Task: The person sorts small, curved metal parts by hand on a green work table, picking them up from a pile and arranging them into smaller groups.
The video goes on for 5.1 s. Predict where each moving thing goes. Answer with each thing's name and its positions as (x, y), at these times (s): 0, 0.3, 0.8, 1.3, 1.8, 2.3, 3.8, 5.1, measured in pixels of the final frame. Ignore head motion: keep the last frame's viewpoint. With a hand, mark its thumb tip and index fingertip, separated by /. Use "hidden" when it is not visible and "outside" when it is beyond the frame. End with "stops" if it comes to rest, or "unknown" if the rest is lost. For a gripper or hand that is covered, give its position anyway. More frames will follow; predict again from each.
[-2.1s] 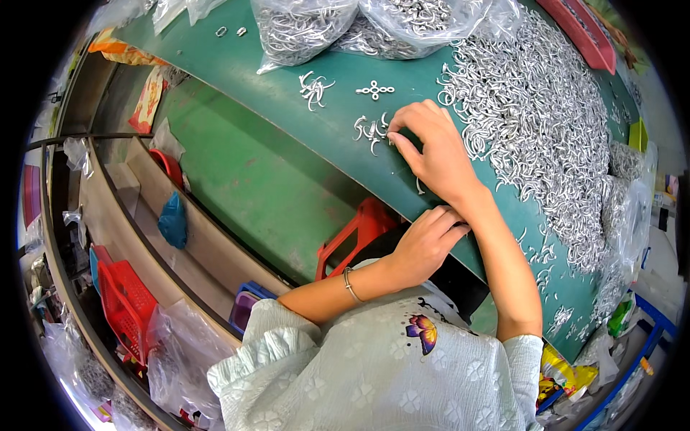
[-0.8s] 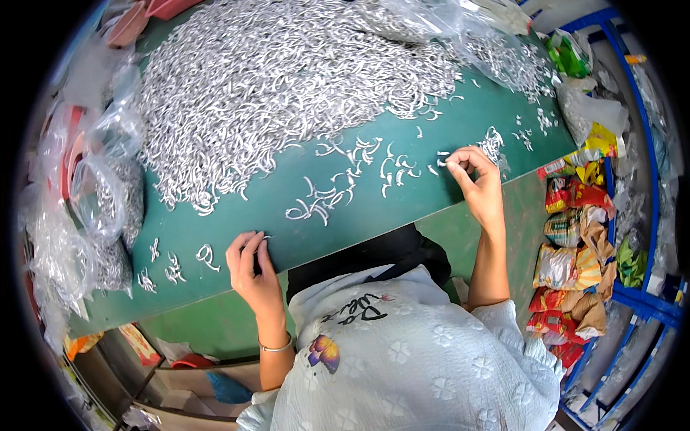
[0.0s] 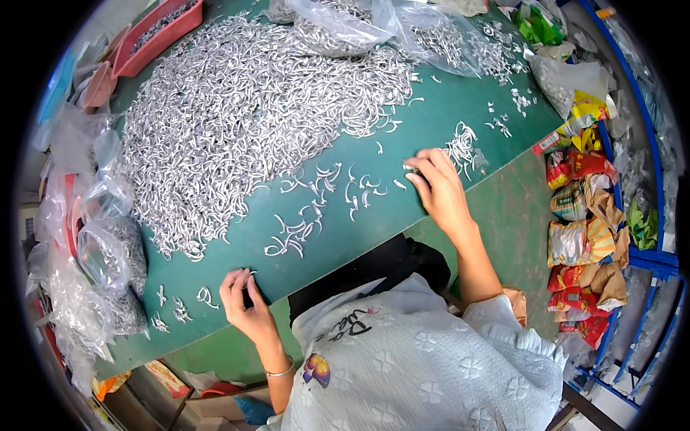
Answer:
small silver metal piece: (409, 167) (413, 171) (415, 173) (417, 176) (408, 185) (414, 179) stops
left hand: (248, 278)/(244, 272) (249, 277)/(245, 270) (251, 275)/(244, 266) (264, 274)/(247, 257) (254, 284)/(252, 275) (253, 271)/(251, 262) (263, 277)/(244, 264) (256, 273)/(247, 260)
right hand: (410, 173)/(413, 158) (415, 179)/(419, 169) (405, 171)/(402, 156) (418, 180)/(417, 165) (405, 197)/(405, 178) (323, 240)/(307, 211) (326, 236)/(313, 223) (318, 235)/(303, 219)

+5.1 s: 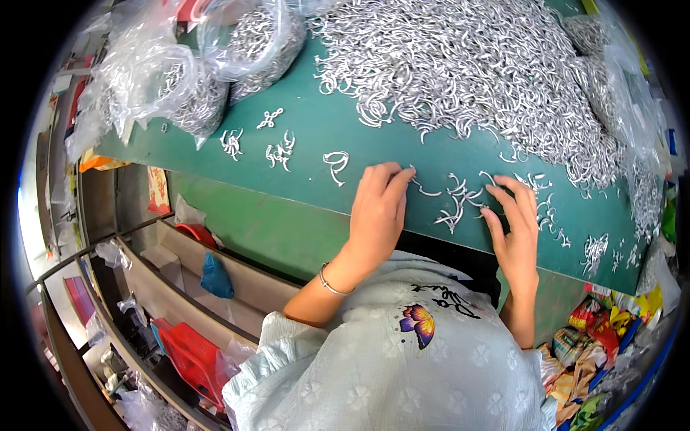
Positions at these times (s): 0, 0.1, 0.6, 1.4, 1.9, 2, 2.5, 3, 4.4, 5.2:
thin curved metal piece: (413, 172) (414, 178) (344, 159) (336, 161) stops
short curved metal piece: hidden hidden (451, 177) (447, 177) (377, 157) (369, 160) (364, 162) (358, 166) stops
left hand: (403, 187)/(412, 169) (400, 190)/(410, 173) (358, 172)/(360, 156) (434, 192)/(439, 184) (365, 173)/(371, 162) (358, 177)/(364, 164) (375, 189)/(384, 171) (430, 183)/(445, 169) (424, 168)/(428, 159) (454, 182)/(463, 176)
right hand: (486, 210)/(492, 189) (491, 210)/(495, 191) (497, 214)/(504, 196) (486, 217)/(491, 207) (483, 203)/(492, 200) (486, 202)/(495, 200) (441, 188)/(442, 178) (478, 214)/(483, 199) (512, 196)/(517, 188) (519, 211)/(523, 209)

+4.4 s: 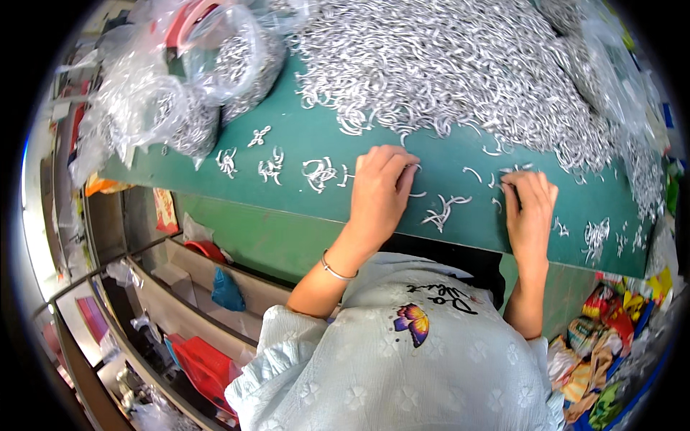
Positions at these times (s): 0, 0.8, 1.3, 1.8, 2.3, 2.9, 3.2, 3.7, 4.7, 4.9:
bunch of small metal pieces: hidden hidden (490, 211) (491, 216) (489, 217) (489, 216) (490, 219) (495, 221) (456, 188) (407, 184)
left hand: (411, 170)/(413, 161) (442, 181)/(449, 174) (478, 206)/(486, 202) (467, 199)/(476, 195) (472, 206)/(478, 197) (452, 215)/(467, 198) (469, 204)/(477, 199) (412, 171)/(418, 163) (374, 174)/(373, 165) (381, 179)/(380, 170)
right hand: (503, 188)/(506, 180) (511, 203)/(515, 201) (490, 217)/(496, 206) (491, 224)/(501, 205) (483, 225)/(491, 210) (488, 227)/(496, 210) (493, 191)/(495, 181) (504, 217)/(506, 211) (459, 190)/(462, 182) (417, 183)/(418, 173)

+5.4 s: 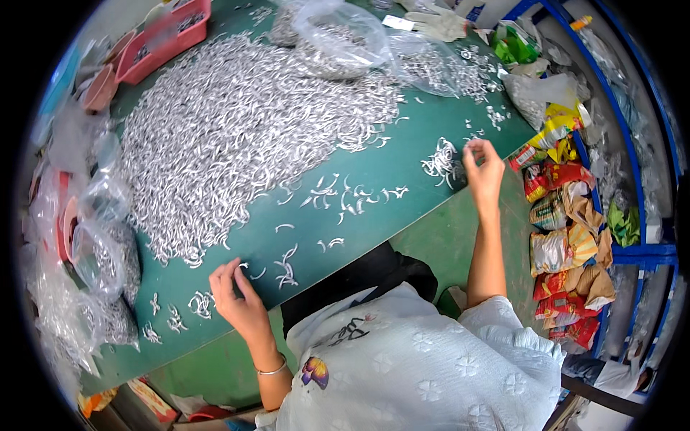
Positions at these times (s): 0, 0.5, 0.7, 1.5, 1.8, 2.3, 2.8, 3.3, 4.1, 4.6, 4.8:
few curved silver metal pieces: hidden hidden hidden hidden hidden (337, 216) (346, 257) hidden hidden (310, 303) (318, 312)
left hand: (237, 271)/(237, 262) (347, 206)/(355, 196) (435, 158)/(437, 154) (322, 204)/(320, 181) (320, 260)/(309, 240) (336, 227)/(331, 220) (331, 255)/(346, 246) (333, 276)/(350, 289) (325, 294)/(342, 276) (292, 293)/(311, 265) (312, 308)/(317, 277)
right hand: (462, 151)/(464, 146) (465, 155)/(474, 139) (466, 150)/(477, 137) (424, 190)/(425, 175) (359, 221)/(359, 204) (395, 188)/(392, 180) (359, 231)/(344, 224) (356, 250)/(350, 241) (339, 249)/(332, 233) (338, 243)/(329, 229) (343, 240)/(335, 225)

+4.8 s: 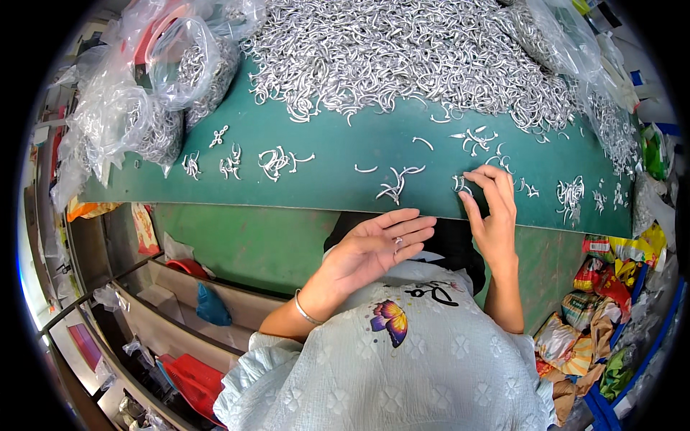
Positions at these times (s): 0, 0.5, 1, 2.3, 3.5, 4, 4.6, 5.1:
few curved silver metal pieces: (397, 244) (346, 220) (297, 198) hidden hidden hidden hidden hidden
left hand: (396, 236)/(417, 211) (358, 207)/(374, 192) (289, 204)/(288, 167) (380, 229)/(376, 205) (375, 189)/(374, 165) (403, 203)/(403, 182) (400, 190)/(402, 168) (406, 198)/(405, 187)
right hand: (460, 194)/(465, 175) (455, 188)/(461, 173) (462, 183)/(464, 177) (442, 192)/(446, 172) (442, 178)/(448, 169) (453, 186)/(455, 174) (469, 171)/(473, 165) (434, 193)/(434, 181)

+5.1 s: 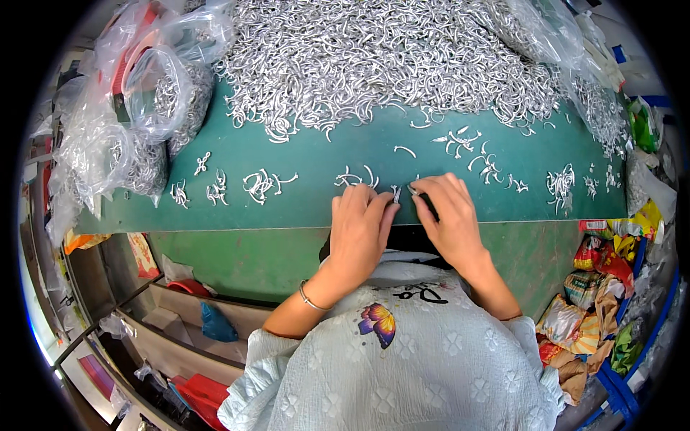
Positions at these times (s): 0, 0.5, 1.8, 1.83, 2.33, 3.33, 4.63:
left hand: (393, 207)/(390, 197) (391, 210)/(392, 198) (414, 200)/(418, 184) (417, 196)/(421, 181) (439, 191)/(445, 174) (435, 185)/(439, 178) (433, 191)/(437, 182)
right hand: (420, 199)/(419, 188) (404, 209)/(397, 194) (525, 185)/(538, 172) (509, 184)/(522, 170) (477, 177)/(485, 159) (558, 195)/(562, 191) (466, 200)/(470, 187)

